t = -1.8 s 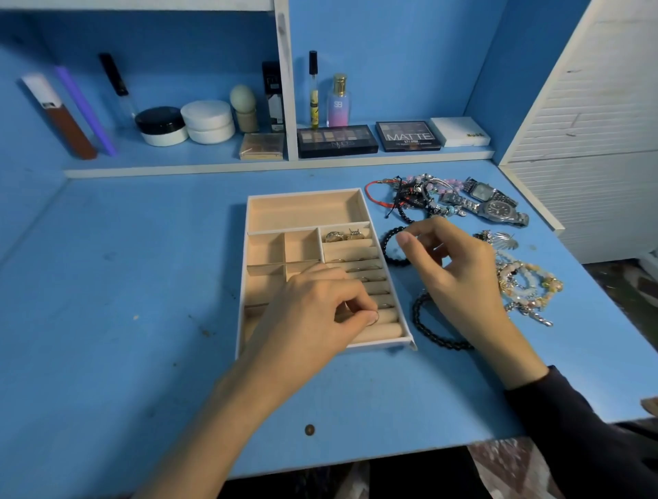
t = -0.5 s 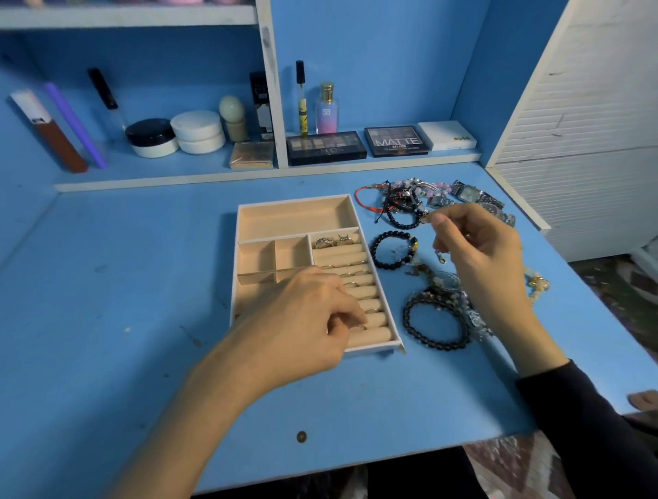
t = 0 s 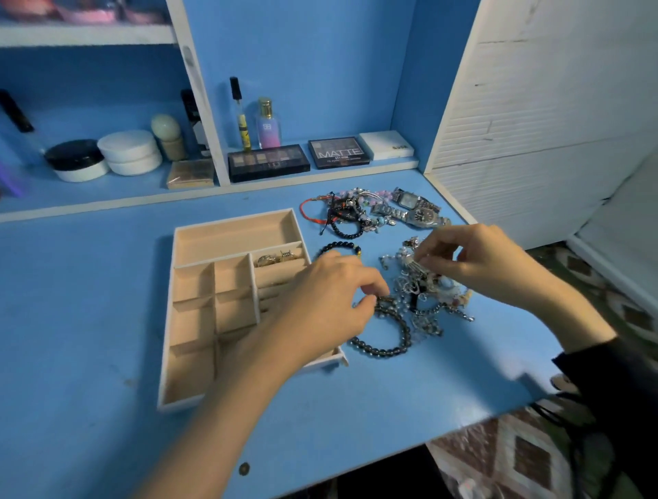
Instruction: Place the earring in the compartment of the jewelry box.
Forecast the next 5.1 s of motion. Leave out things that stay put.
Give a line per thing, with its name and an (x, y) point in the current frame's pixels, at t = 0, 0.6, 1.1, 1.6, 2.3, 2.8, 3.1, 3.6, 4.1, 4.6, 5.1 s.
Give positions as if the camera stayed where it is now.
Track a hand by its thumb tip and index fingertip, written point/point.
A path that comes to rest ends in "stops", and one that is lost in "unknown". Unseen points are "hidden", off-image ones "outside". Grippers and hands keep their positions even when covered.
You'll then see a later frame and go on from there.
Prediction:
small silver hoop earring: hidden hidden hidden hidden (369, 245) (191, 274) (194, 283) stops
small silver hoop earring: hidden hidden (405, 287) (433, 229) (403, 231) (251, 234) (207, 248) (197, 271) (203, 284) stops
left hand: (379, 288)/(396, 289) (393, 279)/(413, 285) (362, 260)/(386, 270) (408, 273)/(405, 257) (379, 246)/(375, 243) (202, 263)/(202, 261) (201, 278)/(206, 274) (171, 255)/(194, 246) (174, 254)/(192, 246) (190, 257)/(207, 248) (319, 251)/(335, 246)
right hand: (419, 262)/(414, 265) (450, 269)/(441, 269) (403, 288)/(413, 282) (436, 222)/(439, 233) (407, 225)/(409, 235) (258, 227)/(257, 237) (214, 240)/(214, 247) (199, 261)/(196, 270) (201, 264)/(201, 267) (220, 261)/(213, 259) (367, 245)/(354, 247)

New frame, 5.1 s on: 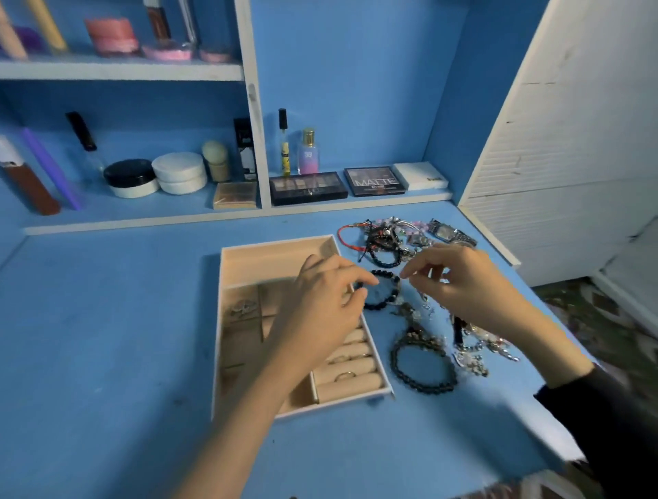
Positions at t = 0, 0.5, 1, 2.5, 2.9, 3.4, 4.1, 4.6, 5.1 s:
gold and pearl earring: hidden hidden (396, 299) (287, 296) (276, 307) stops
gold and pearl hoop earring: hidden (414, 310) (430, 269) (323, 271) (282, 285) (274, 296) (271, 298) stops
left hand: (366, 281)/(382, 277) (394, 284)/(407, 280) (401, 293)/(404, 282) (285, 287)/(293, 278) (246, 259)/(256, 249) (244, 260)/(254, 253) (275, 269)/(285, 261) (407, 282)/(416, 279) (426, 283)/(432, 283)
right hand: (412, 277)/(398, 278) (420, 311)/(418, 310) (441, 266)/(439, 273) (335, 268)/(333, 272) (289, 280)/(293, 279) (292, 297)/(289, 302) (317, 280)/(310, 281) (446, 262)/(437, 262) (439, 293)/(455, 283)

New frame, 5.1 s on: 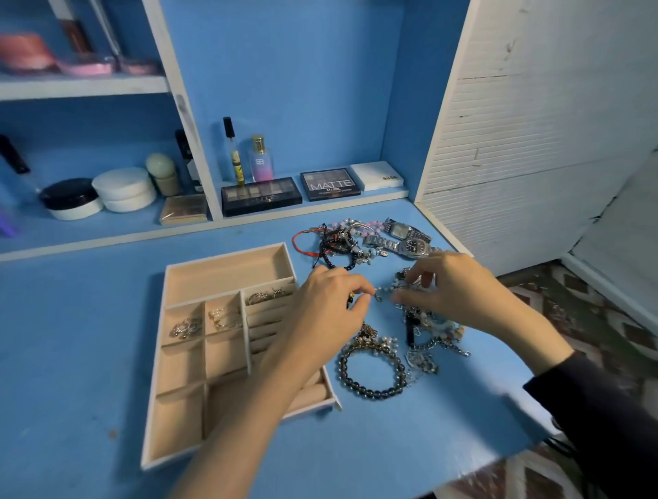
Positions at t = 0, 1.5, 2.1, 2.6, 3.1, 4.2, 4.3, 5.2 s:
silver shell earring: hidden (416, 276) (415, 263) (411, 264) (266, 294) (179, 368) stops
silver shell earring: hidden (426, 275) (425, 260) (423, 258) (347, 270) (186, 349) (186, 351) (191, 361)
left hand: (371, 286)/(379, 284) (413, 266)/(419, 254) (417, 245)/(419, 244) (408, 267)/(404, 260) (260, 291)/(270, 285) (182, 342)/(193, 339) (170, 340)/(186, 334) (170, 305)/(188, 295)
right hand: (387, 294)/(406, 282) (427, 271)/(426, 270) (425, 258)/(427, 259) (422, 262)/(423, 248) (350, 263)/(343, 257) (190, 330)/(174, 339) (185, 332)/(173, 342) (188, 343)/(170, 349)

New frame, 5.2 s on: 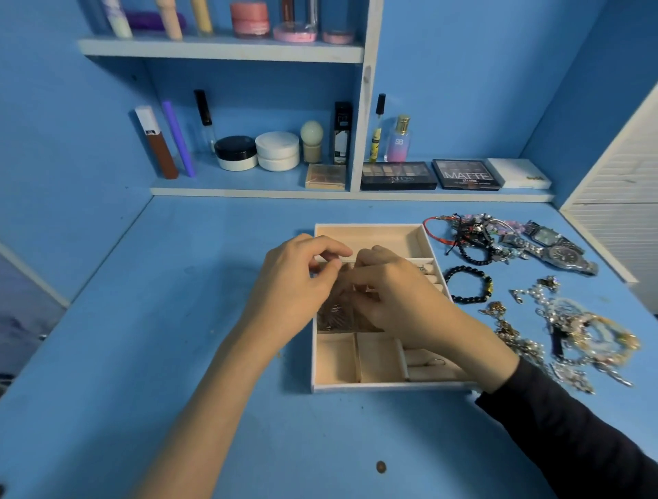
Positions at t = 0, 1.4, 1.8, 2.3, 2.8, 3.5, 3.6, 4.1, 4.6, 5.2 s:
brown bead bracelet: hidden (531, 360) (534, 287) (410, 299) (348, 355) (339, 362) (341, 363) (349, 369) stops
left hand: (339, 258)/(357, 252) (500, 291)/(520, 286) (498, 302)/(518, 272) (403, 306)/(400, 298) (313, 308)/(349, 305) (333, 330)/(340, 323) (338, 338)/(346, 328) (357, 358)/(361, 364) (436, 307)/(444, 311) (506, 292)/(520, 295)
right hand: (346, 295)/(327, 297) (542, 334)/(548, 337) (548, 268)/(548, 271) (423, 276)/(429, 281) (342, 342)/(352, 339) (334, 340)/(323, 343) (344, 337)/(333, 337) (398, 314)/(394, 316) (496, 288)/(489, 288) (504, 338)/(500, 331)

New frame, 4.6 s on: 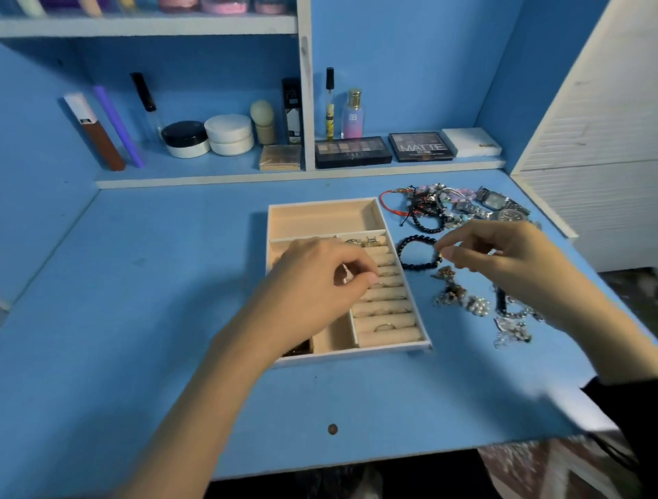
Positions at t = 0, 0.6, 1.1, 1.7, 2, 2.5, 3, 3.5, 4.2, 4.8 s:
rhinestone earring: (448, 296) (454, 298) (515, 238) (518, 239) (518, 237) (453, 237) (368, 253) (349, 253) (348, 255) (327, 291)
pearl bracelet with black clover: (475, 306) (475, 306) (475, 306) (483, 304) (479, 279) (419, 182) (337, 279) (338, 323) (336, 334) (333, 331)
left hand: (379, 273)/(388, 276) (449, 253)/(463, 255) (471, 276)/(478, 271) (487, 289)/(477, 286) (490, 253)/(490, 256) (417, 152)/(443, 141) (341, 231)/(356, 230) (341, 303)/(353, 299) (340, 324)/(353, 317) (280, 251)/(284, 228)
right hand: (439, 250)/(432, 251) (453, 298)/(449, 292) (514, 234)/(519, 239) (516, 239)/(523, 243) (518, 235)/(521, 239) (456, 234)/(461, 240) (365, 254)/(377, 258) (350, 259)/(357, 263) (352, 257)/(357, 262) (326, 281)/(327, 278)

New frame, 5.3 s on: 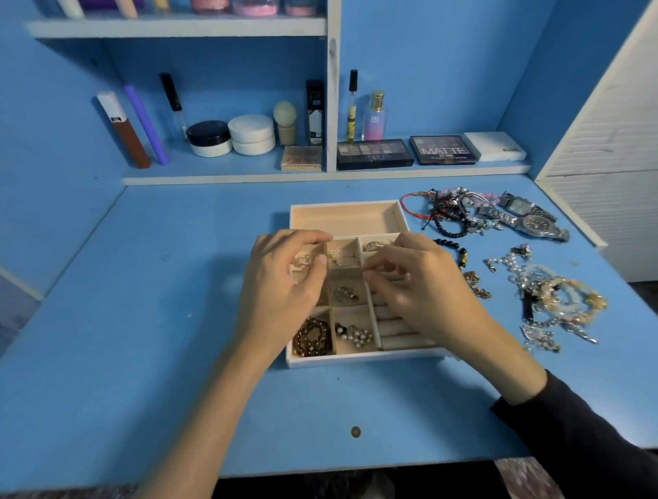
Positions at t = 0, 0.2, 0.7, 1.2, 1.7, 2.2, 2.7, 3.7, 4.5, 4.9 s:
gold chain bracelet: (475, 284) (476, 284) (478, 283) (491, 278) (555, 258) (559, 255) (533, 255) (316, 325) (313, 332) (313, 332)
gold rhinestone earring: (540, 337) (540, 337) (540, 337) (540, 337) (540, 337) (540, 334) (500, 248) (305, 253) (340, 266) (358, 287)
left hand: (325, 253)/(336, 236) (389, 255)/(402, 246) (468, 265)/(487, 264) (469, 264)/(487, 263) (563, 343)/(530, 326) (534, 324)/(529, 323) (508, 236)/(499, 235) (302, 236)/(305, 229) (337, 259)/(344, 246) (361, 278)/(376, 273)
right hand: (368, 274)/(365, 271) (429, 262)/(425, 264) (474, 275)/(468, 268) (495, 258)/(496, 261) (571, 225)/(570, 227) (572, 230)/(570, 231) (549, 226)/(551, 229) (314, 306)/(316, 311) (407, 243)/(401, 250) (444, 236)/(435, 238)

